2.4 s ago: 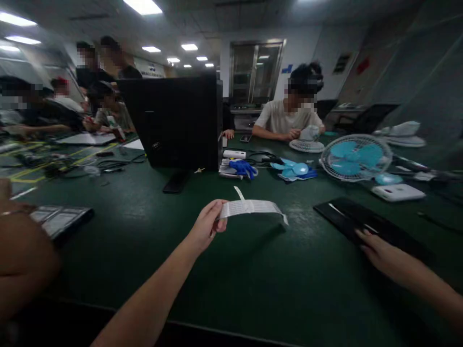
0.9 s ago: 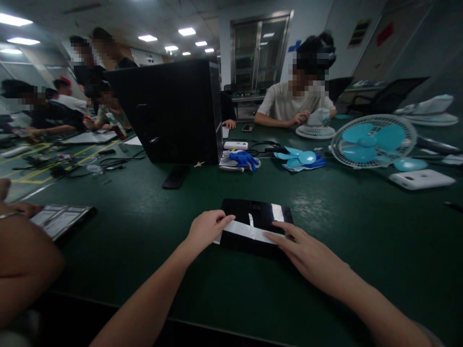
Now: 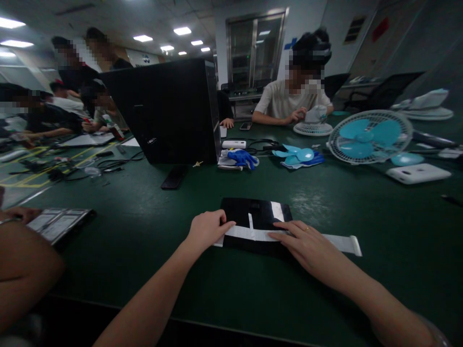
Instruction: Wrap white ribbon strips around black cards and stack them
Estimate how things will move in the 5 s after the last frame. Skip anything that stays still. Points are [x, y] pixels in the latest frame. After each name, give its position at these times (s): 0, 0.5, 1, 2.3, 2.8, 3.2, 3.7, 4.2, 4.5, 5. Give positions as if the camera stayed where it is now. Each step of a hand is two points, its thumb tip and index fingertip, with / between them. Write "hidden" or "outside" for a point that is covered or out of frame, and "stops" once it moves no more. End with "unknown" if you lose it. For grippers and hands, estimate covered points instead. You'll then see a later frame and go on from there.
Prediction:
left hand: [235, 222]/[226, 226] [235, 225]/[233, 223] [246, 239]/[255, 234] [247, 240]/[253, 235] [246, 240]/[253, 233] [247, 243]/[251, 236] [248, 247]/[251, 234] stops
right hand: [288, 243]/[269, 234] [287, 244]/[270, 236] [288, 245]/[269, 237] [285, 247]/[270, 238] [286, 246]/[270, 239] [280, 253]/[263, 238] stops

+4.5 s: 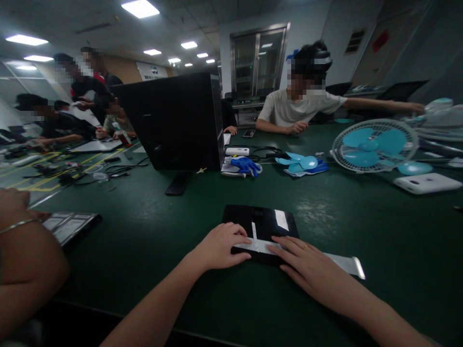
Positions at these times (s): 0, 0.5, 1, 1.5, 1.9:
white ribbon strip: [272, 248] [272, 248] [271, 248] [278, 250] [297, 239]
glossy black card: [260, 229] [260, 229] [260, 229] [261, 232] [280, 223]
left hand: [250, 257]/[254, 243] [249, 257]/[254, 243] [251, 256]/[251, 253] [240, 229]/[245, 227] [236, 222]/[240, 221]
right hand: [283, 267]/[268, 247] [284, 267]/[267, 247] [283, 267]/[269, 243] [286, 267]/[277, 232] [309, 252]/[301, 225]

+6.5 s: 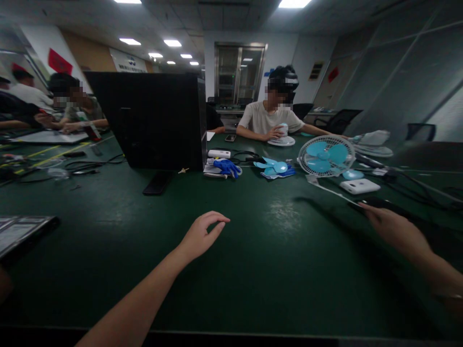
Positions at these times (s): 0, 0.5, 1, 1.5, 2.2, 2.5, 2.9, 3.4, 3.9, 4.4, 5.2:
white ribbon strip: [346, 199] [262, 224] [266, 224] [241, 203] [232, 202] [226, 200] [223, 194] [224, 197] [243, 214] [252, 228] [249, 232]
glossy black card: [409, 224] [409, 224] [409, 224] [409, 224] [338, 211] [313, 207] [290, 207] [254, 225] [237, 225] [234, 222] [234, 222]
left hand: [223, 223]/[229, 220] [226, 230]/[233, 231] [230, 231]/[231, 237] [212, 206]/[211, 213] [200, 201]/[201, 205] [193, 197]/[199, 198] [186, 194]/[195, 194] [187, 194]/[196, 195] [209, 208]/[211, 210] [221, 218]/[224, 222] [219, 226]/[213, 232]
right hand: [354, 209]/[347, 202] [284, 223]/[266, 212] [286, 222]/[271, 210] [350, 212]/[373, 220] unknown

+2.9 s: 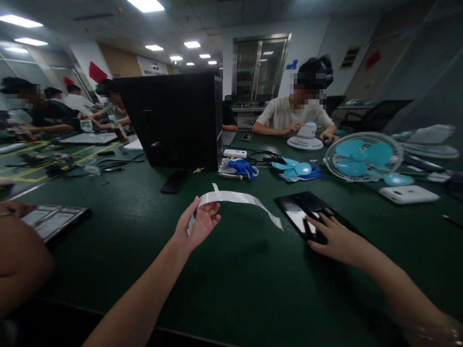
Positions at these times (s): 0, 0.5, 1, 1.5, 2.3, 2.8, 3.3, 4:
white ribbon strip: [237, 198] [239, 201] [259, 221] [269, 237] [265, 240] [265, 241] [269, 243] [271, 245]
glossy black card: [315, 218] [271, 234] [252, 232] stops
left hand: [200, 196]/[208, 197] [200, 196]/[210, 197] [222, 212]/[225, 214] [235, 223]/[238, 227] [233, 231]/[226, 237] [232, 235]/[225, 235] [222, 210]/[221, 220] [218, 208]/[219, 217]
right hand: [308, 242]/[306, 217] [295, 264]/[296, 225] [278, 259]/[273, 214] [284, 248]/[265, 232] [279, 249]/[258, 237] [269, 253]/[257, 239] [258, 263]/[247, 238] [273, 263]/[265, 226]

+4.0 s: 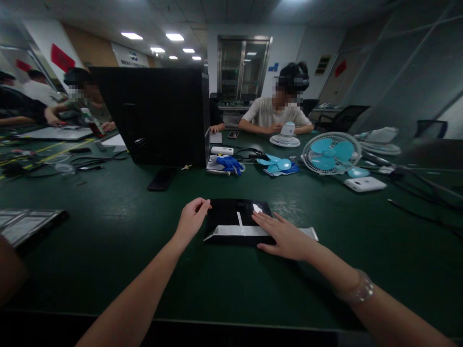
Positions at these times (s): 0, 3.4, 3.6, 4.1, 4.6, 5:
white ribbon strip: [258, 231] [248, 215] [242, 225] [251, 253] [252, 253] [252, 244]
glossy black card: [239, 220] hidden [370, 221] [255, 212] [247, 214] [248, 215]
left hand: [209, 201]/[210, 210] [214, 204]/[215, 213] [204, 197]/[205, 216] [213, 206]/[209, 221] [214, 207]/[214, 222] [214, 205]/[214, 220]

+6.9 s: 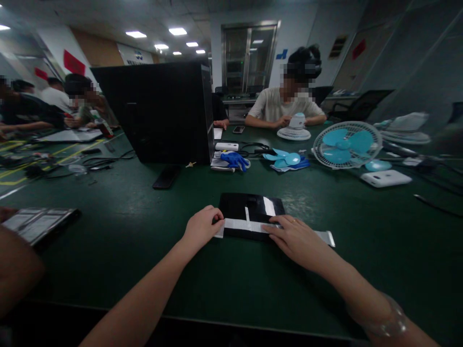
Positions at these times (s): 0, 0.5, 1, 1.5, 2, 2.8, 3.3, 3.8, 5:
white ribbon strip: [265, 227] [266, 227] [266, 227] [264, 228] [304, 229] [436, 229] [455, 245] [311, 224] [259, 231]
glossy black card: [252, 215] [252, 215] [252, 215] [252, 215] [291, 215] [447, 224] [457, 230] [457, 230] [396, 218]
left hand: [225, 222]/[223, 221] [219, 208]/[218, 208] [228, 216]/[223, 217] [219, 204]/[218, 208] [217, 204]/[217, 207] [220, 207]/[220, 210] [223, 208]/[223, 211] [222, 209]/[228, 199] [229, 224]/[225, 227]
right hand: [273, 235]/[263, 226] [253, 240]/[246, 225] [255, 239]/[245, 223] [258, 239]/[251, 216] [296, 237]/[292, 215] [429, 227]/[451, 226] outside [339, 239]/[325, 219] [366, 219]/[365, 212]

